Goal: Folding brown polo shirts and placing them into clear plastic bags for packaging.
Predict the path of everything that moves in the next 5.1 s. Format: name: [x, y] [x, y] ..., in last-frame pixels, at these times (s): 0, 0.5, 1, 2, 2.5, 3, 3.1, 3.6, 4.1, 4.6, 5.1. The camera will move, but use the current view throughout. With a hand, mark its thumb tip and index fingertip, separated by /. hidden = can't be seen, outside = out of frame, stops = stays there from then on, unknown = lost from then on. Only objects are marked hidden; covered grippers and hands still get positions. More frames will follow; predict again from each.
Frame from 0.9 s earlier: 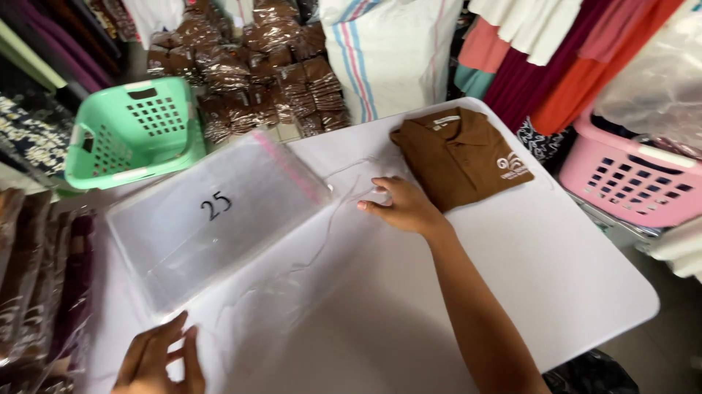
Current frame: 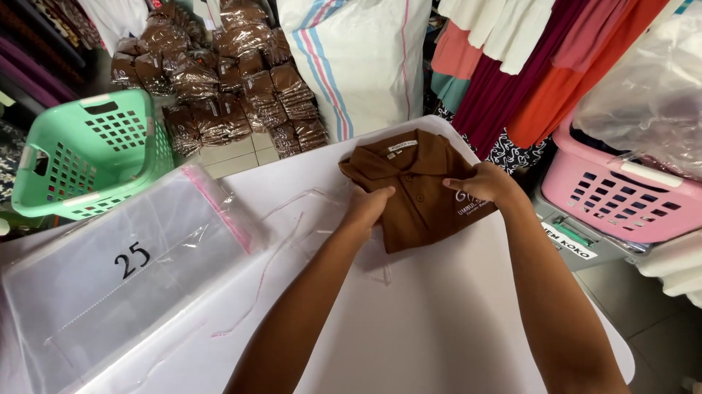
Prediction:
brown polo shirt: [417, 192] [425, 237] outside outside outside outside outside outside [241, 374] [246, 386] [267, 385]
clear plastic bag: [236, 287] [236, 287] [236, 287] [236, 287] [236, 287] [236, 287] [236, 287] [237, 282] [228, 319] [237, 293] [126, 271]
left hand: [399, 189]/[361, 192] [386, 236]/[349, 207] outside/[199, 338] outside outside outside outside outside [78, 377]/[61, 388] [157, 354]/[110, 363] outside
right hand: [444, 186]/[465, 184] [485, 206]/[467, 213] [340, 321]/[312, 312] outside/[151, 387] outside outside outside outside/[183, 393] [258, 393]/[263, 352] outside/[267, 351] outside/[287, 350]

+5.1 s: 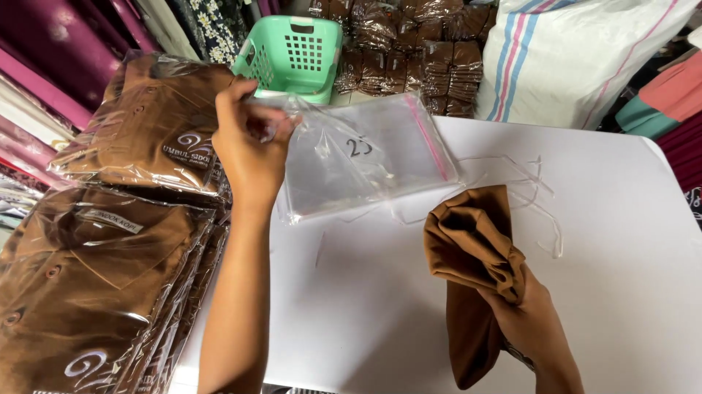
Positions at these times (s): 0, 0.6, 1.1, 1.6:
brown polo shirt: [477, 268] [488, 270] [518, 275] [520, 280]
clear plastic bag: [335, 155] [362, 155] [374, 199] [378, 205]
left hand: [299, 122]/[262, 93] [398, 175]/[425, 178] [408, 265]/[432, 218] [375, 208]/[367, 217]
right hand: [481, 285]/[491, 255] [492, 285]/[504, 254] [516, 287]/[533, 261] [519, 296]/[539, 266]

